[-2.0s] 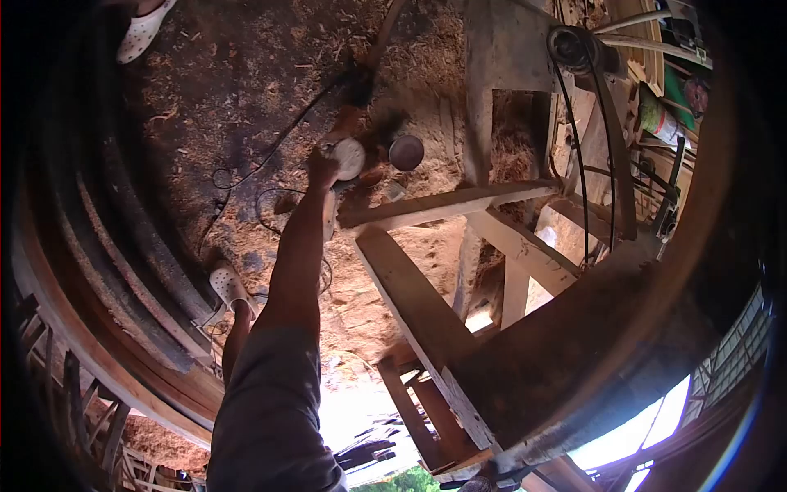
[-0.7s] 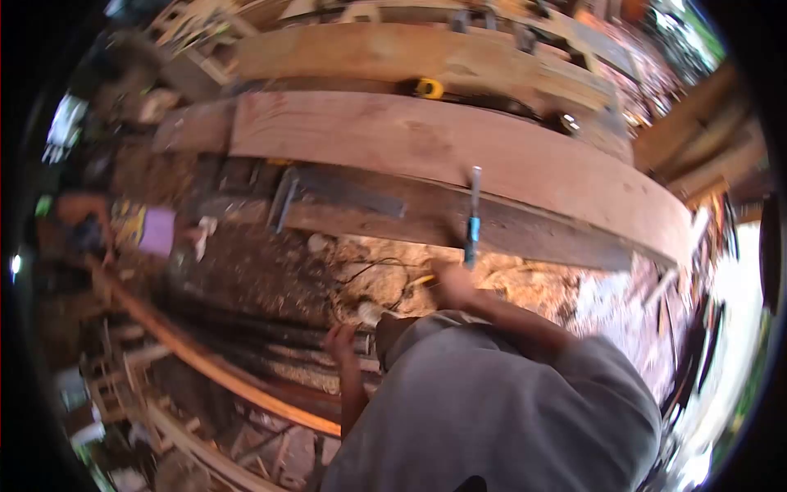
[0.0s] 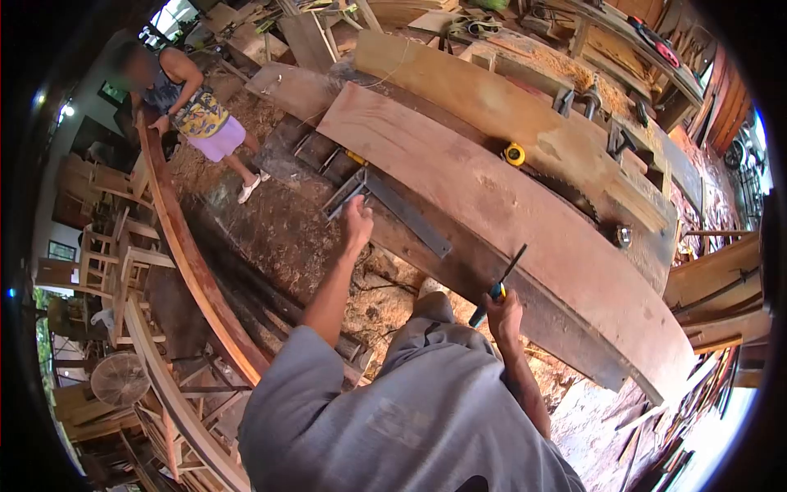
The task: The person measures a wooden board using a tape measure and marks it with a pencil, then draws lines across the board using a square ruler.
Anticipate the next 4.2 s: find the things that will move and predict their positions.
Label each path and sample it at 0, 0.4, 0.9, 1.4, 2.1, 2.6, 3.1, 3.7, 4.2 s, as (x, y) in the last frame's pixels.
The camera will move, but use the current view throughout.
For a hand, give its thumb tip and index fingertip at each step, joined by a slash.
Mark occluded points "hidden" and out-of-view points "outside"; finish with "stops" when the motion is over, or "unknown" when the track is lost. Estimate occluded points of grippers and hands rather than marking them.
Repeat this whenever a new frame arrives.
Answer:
blue-handled chisel: (497, 289) (523, 206) (494, 125) (463, 134) stops
yellow tape measure: (514, 155) (514, 155) (514, 155) (512, 154) (481, 177) (487, 238) (523, 262) (497, 226) (597, 299)
yellow pencil: (502, 290) (503, 214) (497, 128) (500, 141) (510, 151) (496, 226) (550, 258) (511, 226) (609, 288)
left hand: (368, 209)/(361, 197) (356, 168)/(345, 163) (351, 160)/(345, 155) (342, 185)/(341, 180) (466, 148)/(467, 131) (476, 224)/(474, 214) (324, 132)/(321, 128) (321, 128)/(314, 124) (357, 155)/(345, 151)
right hand: (488, 295)/(502, 300) (531, 226)/(533, 225) (503, 136)/(507, 136) (500, 148)/(503, 138) (479, 157)/(487, 159) (468, 237)/(477, 233) (524, 258)/(537, 266) (491, 227)/(506, 233) (587, 287)/(599, 293)

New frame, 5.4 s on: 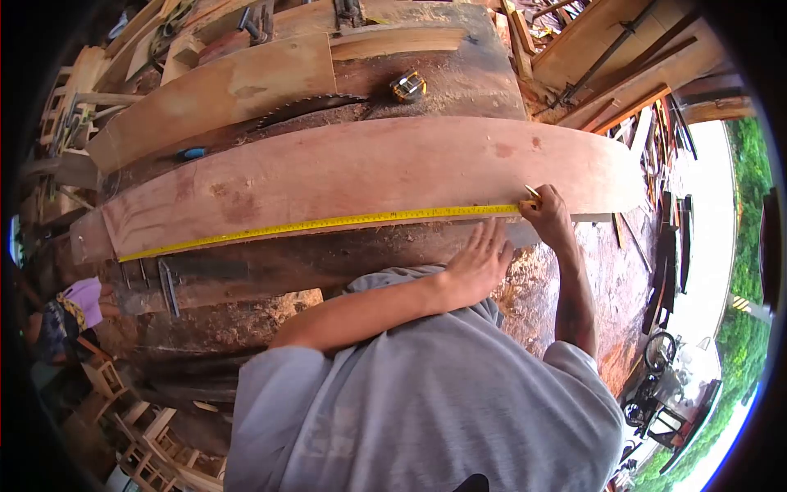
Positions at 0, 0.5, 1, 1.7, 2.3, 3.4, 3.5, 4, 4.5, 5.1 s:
yellow tape measure: (531, 205) (526, 211) (533, 212) (533, 212) (556, 208) (555, 208) (554, 208) (553, 205) (552, 203) (492, 208)
yellow pencil: (532, 192) (547, 197) (489, 173) (530, 189) (519, 213) (517, 215) (517, 215) (519, 215) hidden hidden
left hand: (495, 268)/(506, 239) (499, 253)/(513, 221) (497, 261)/(500, 237) (468, 219)/(476, 197) (468, 211)/(462, 174) (468, 204)/(461, 178) (468, 204)/(461, 178) unknown
right hand: (525, 204)/(537, 202) (530, 196)/(545, 193) (497, 191)/(493, 172) (528, 201)/(523, 191) (503, 220)/(502, 217) (505, 222)/(505, 217) (505, 221)/(505, 216) (504, 221)/(504, 216) (506, 215)/(505, 210) (496, 209)/(504, 200)

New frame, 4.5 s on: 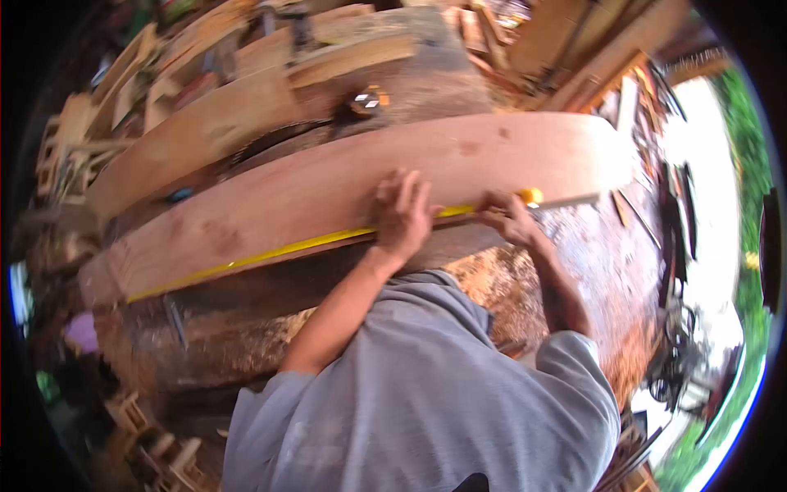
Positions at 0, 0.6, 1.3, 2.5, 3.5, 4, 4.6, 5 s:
yellow tape measure: (529, 197) (470, 210) (385, 263) (409, 95) (419, 100) stops
yellow pencil: hidden hidden (401, 236) hidden (465, 267) (471, 272) (479, 266) (478, 260)
metal try square: (208, 298) (208, 298) hidden (214, 302) (424, 171) (433, 188) (447, 174) (448, 173)
left hand: (438, 209)/(430, 185) (440, 213)/(426, 189) (203, 360)/(201, 360) (212, 290)/(207, 297) (456, 246)/(411, 199) (392, 139)/(380, 108) (410, 129)/(403, 98) (412, 120)/(402, 90)
right hand: (483, 217)/(483, 211) (471, 213)/(480, 202) (381, 271)/(396, 246) (398, 90)/(413, 80) (461, 281)/(453, 283) (470, 278)/(459, 282) (472, 272)/(466, 275) (475, 265)/(469, 269)

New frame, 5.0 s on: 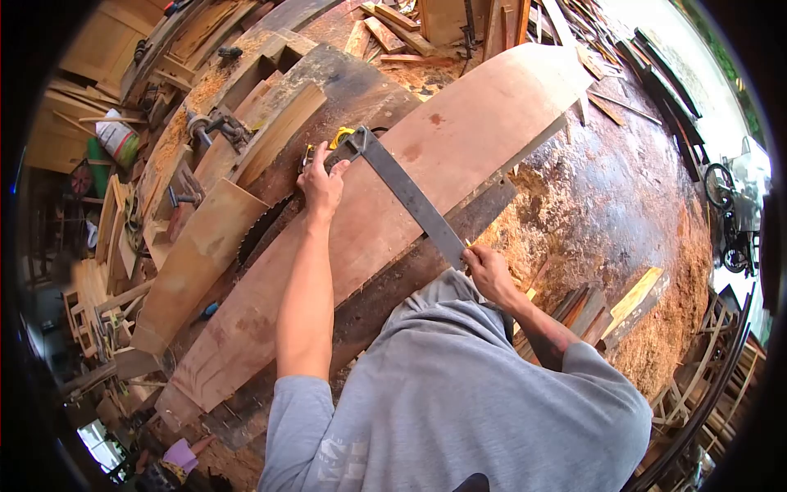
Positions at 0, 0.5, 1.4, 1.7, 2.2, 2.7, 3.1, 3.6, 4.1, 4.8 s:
yellow pencil: (469, 245) (470, 244) (386, 138) hidden hidden hidden hidden (448, 214) (379, 235) (411, 192)
metal try square: (400, 184) (395, 181) (392, 180) (394, 181) (393, 180) (395, 182) (395, 182) (358, 233) (333, 300) (351, 286)
left hand: (344, 160)/(322, 140) (349, 161)/(318, 143) (349, 164)/(315, 145) (349, 163)/(317, 147) (350, 163)/(320, 147) (349, 163)/(317, 147) (349, 163)/(318, 147) (314, 256)/(278, 248) (328, 338)/(299, 342) (342, 349)/(322, 350)
right hand: (467, 252)/(466, 257) (469, 253)/(468, 257) (389, 141)/(393, 141) (387, 150)/(391, 150) (461, 221)/(470, 226) (398, 156)/(399, 158) (469, 222)/(464, 225) (445, 264)/(445, 226) (408, 247)/(392, 247) (423, 240)/(409, 205)

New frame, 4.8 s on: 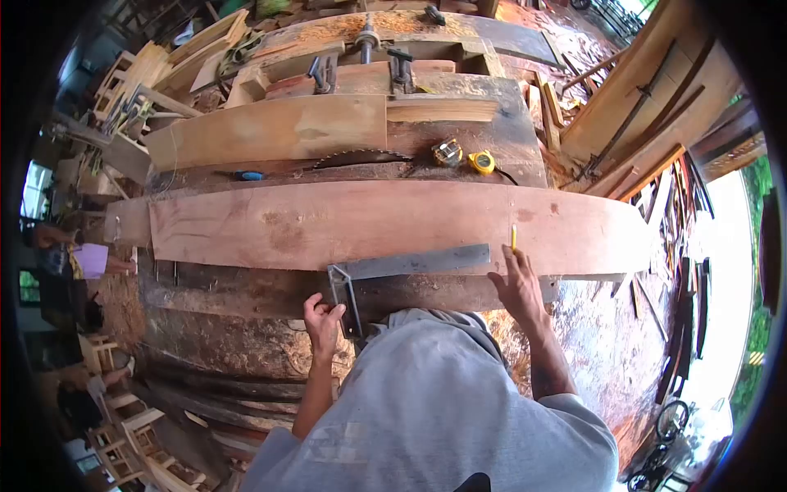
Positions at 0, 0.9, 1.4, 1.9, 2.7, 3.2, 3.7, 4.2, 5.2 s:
yellow pencil: (514, 239) (508, 236) (491, 234) (331, 230) (175, 166) (160, 188) (145, 204) (150, 210) (153, 208)
metal try square: (393, 264) (413, 257) (366, 269) (224, 328) (140, 282) (148, 278) (151, 274) stops
left hand: (341, 306)/(320, 292) (432, 277)/(441, 229) (359, 283)/(351, 256) (209, 317)/(209, 319) (142, 271)/(133, 270) (152, 276)/(146, 269) (154, 274)/(148, 264) stops
right hand: (492, 277)/(506, 246) (495, 267)/(503, 246) (467, 272)/(474, 243) (344, 278)/(327, 241) (183, 195)/(178, 175) (167, 211)/(161, 195) (145, 215)/(147, 204) (147, 202)/(149, 207) (151, 216)/(154, 216)

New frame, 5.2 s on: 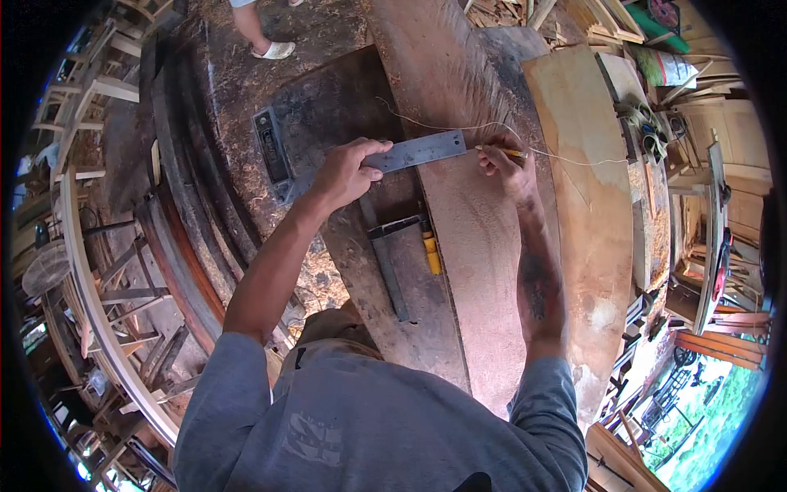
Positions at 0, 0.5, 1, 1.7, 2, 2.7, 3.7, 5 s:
yellow pencil: (504, 151) (501, 154) (505, 156) (503, 154) (502, 153) (502, 153) (503, 154) (468, 435)
metal try square: (374, 161) (375, 162) (381, 161) (383, 161) (383, 162) (383, 163) (383, 167) (384, 183)
left hand: (377, 172)/(389, 145) (382, 172)/(392, 145) (385, 171)/(395, 145) (384, 171)/(397, 145) (384, 171)/(397, 144) (388, 175)/(395, 148) (388, 179)/(392, 147) (376, 230)/(345, 196)
right hand: (487, 147)/(484, 146) (485, 153)/(480, 151) (489, 154)/(483, 153) (486, 152)/(481, 152) (486, 153)/(481, 152) (486, 152)/(481, 152) (485, 154)/(482, 155) (451, 431)/(458, 428)

